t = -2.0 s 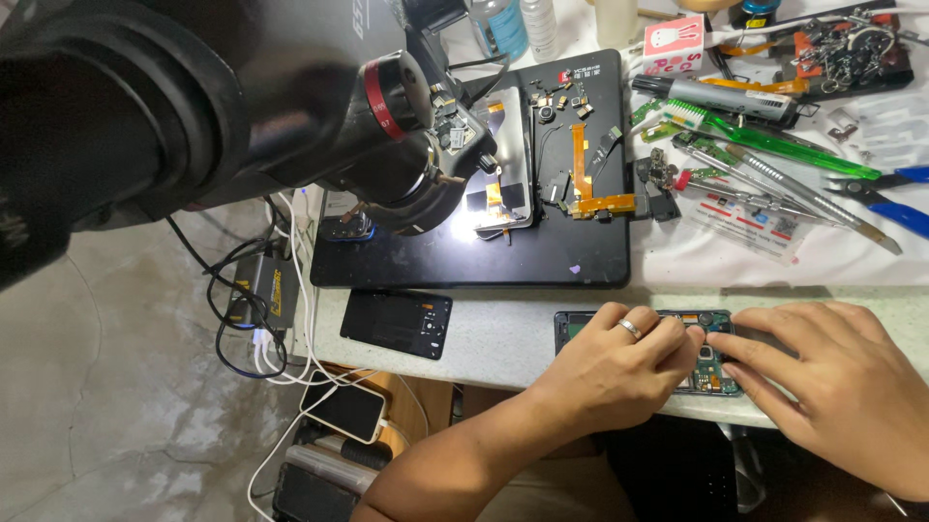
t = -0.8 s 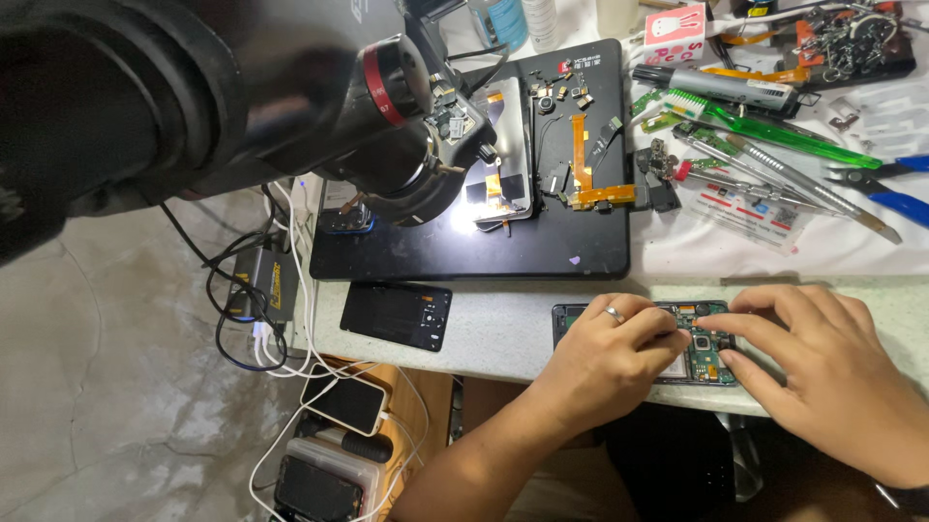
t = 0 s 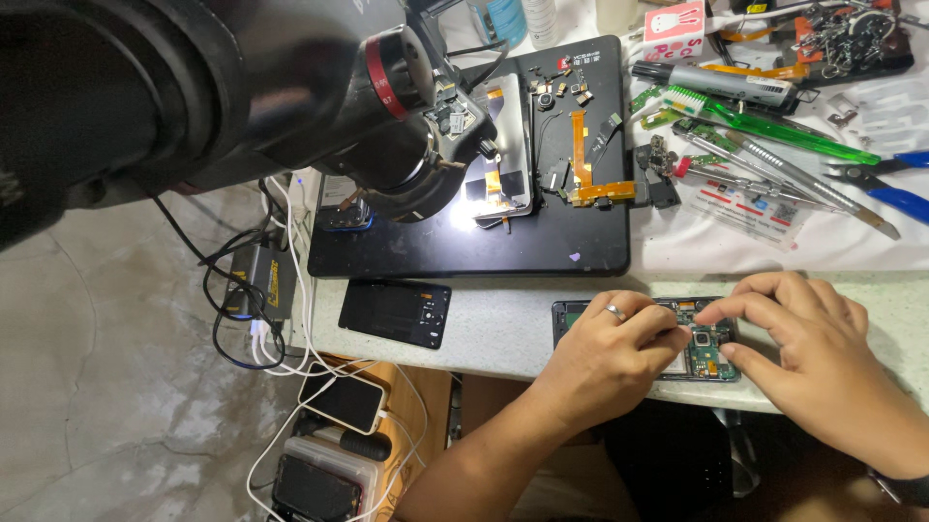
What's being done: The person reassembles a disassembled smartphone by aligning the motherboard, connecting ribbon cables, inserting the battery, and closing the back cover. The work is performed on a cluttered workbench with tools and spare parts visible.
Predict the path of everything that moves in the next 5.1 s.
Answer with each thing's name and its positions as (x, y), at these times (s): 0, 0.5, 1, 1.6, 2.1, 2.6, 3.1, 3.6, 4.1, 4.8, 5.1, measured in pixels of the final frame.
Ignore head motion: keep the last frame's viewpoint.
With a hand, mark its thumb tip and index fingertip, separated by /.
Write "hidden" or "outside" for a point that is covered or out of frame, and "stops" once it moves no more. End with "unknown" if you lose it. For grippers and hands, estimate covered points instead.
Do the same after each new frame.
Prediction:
left hand: (668, 350)/(683, 337) (670, 353)/(685, 332) (670, 349)/(682, 329) (670, 346)/(686, 320) (670, 348)/(685, 319) (692, 357)/(681, 324) (697, 358)/(678, 332) (688, 345)/(681, 325) (688, 351)/(671, 329) (676, 351)/(686, 318) (673, 351)/(682, 320)
right hand: (724, 354)/(705, 319) (731, 356)/(717, 320) (731, 355)/(719, 322) (731, 357)/(719, 322) (730, 359)/(714, 323) (733, 363)/(721, 330) (732, 366)/(725, 330) (736, 367)/(717, 327) (733, 368)/(722, 329) (733, 366)/(704, 318) (740, 368)/(702, 317)

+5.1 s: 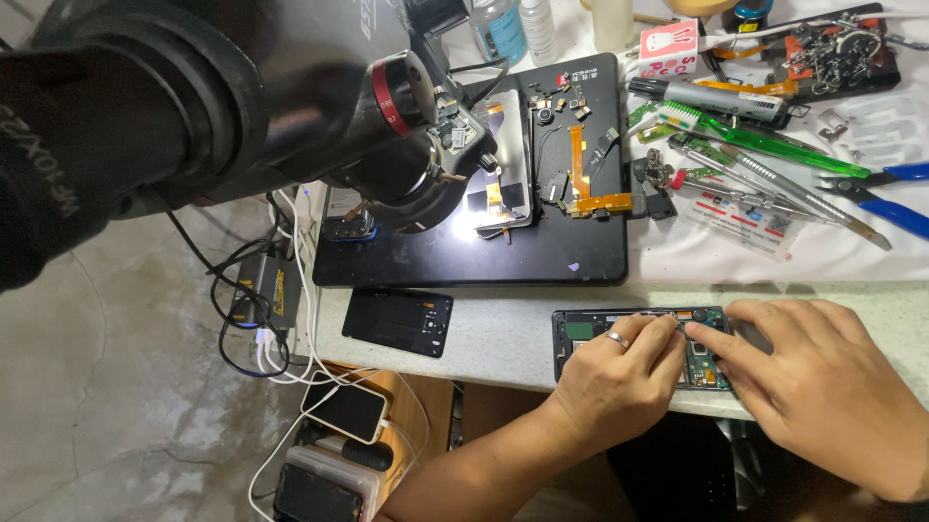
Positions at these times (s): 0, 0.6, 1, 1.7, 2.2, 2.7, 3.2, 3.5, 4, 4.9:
black phone back cover: (396, 322) (396, 322) (396, 322) (396, 322) (396, 322) (396, 322) (405, 346) (454, 370) (673, 326) (683, 344)
left hand: (667, 358)/(676, 328) (671, 358)/(674, 336) (663, 358)/(668, 339) (658, 350)/(669, 345) (613, 437)/(619, 404) (443, 390)/(441, 343) (396, 380)/(404, 351) (450, 394)/(456, 380) (661, 374)/(669, 340) (636, 387)/(606, 286)
right hand: (734, 375)/(695, 325) (725, 376)/(698, 328) (730, 348)/(713, 315) (691, 353)/(708, 347) (686, 360)/(698, 353) (703, 353)/(705, 343) (783, 328)/(803, 355) (770, 324)/(781, 324) (763, 323)/(730, 293) (773, 304)/(727, 301)

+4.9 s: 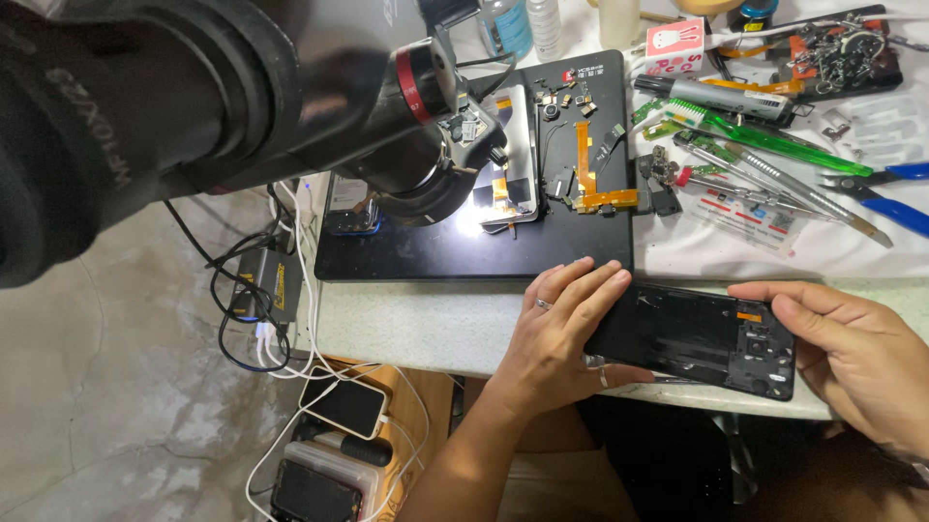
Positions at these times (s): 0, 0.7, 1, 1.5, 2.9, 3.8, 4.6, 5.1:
smartphone body: (660, 355) (660, 355) (660, 355) (660, 355) (645, 344) (686, 364) (714, 325) (700, 401)
black phone back cover: (692, 338) (688, 333) (689, 330) (680, 320) (645, 340) (686, 367) hidden hidden
left hand: (646, 379)/(620, 278) (649, 377)/(644, 302) (651, 374)/(625, 302) (596, 377)/(577, 323) (589, 388)/(590, 327) (583, 379)/(587, 358) (654, 367)/(667, 359) (646, 362)/(645, 370)
right hand: (781, 299)/(734, 296) (767, 310)/(730, 291) (780, 311)/(748, 290) (783, 352)/(758, 327) (719, 389)/(699, 324) (740, 385)/(731, 337) (745, 332)/(735, 321) (746, 373)/(726, 365)

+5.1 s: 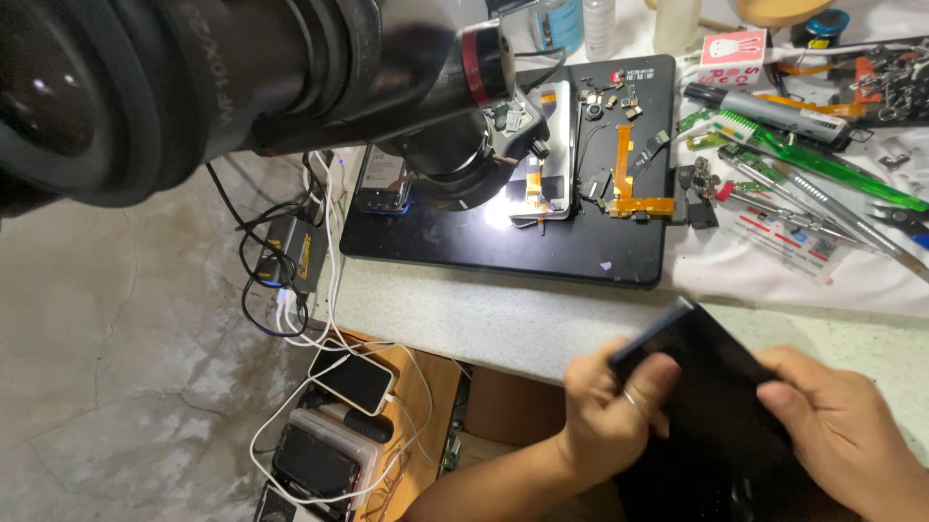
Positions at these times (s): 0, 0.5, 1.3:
smartphone body: (718, 413) (737, 449) (475, 331)
left hand: (671, 368)/(667, 376) (666, 402)/(649, 415) (419, 310)/(427, 312)
right hand: (767, 391)/(745, 381) (755, 399)/(769, 385) (778, 376)/(773, 384)

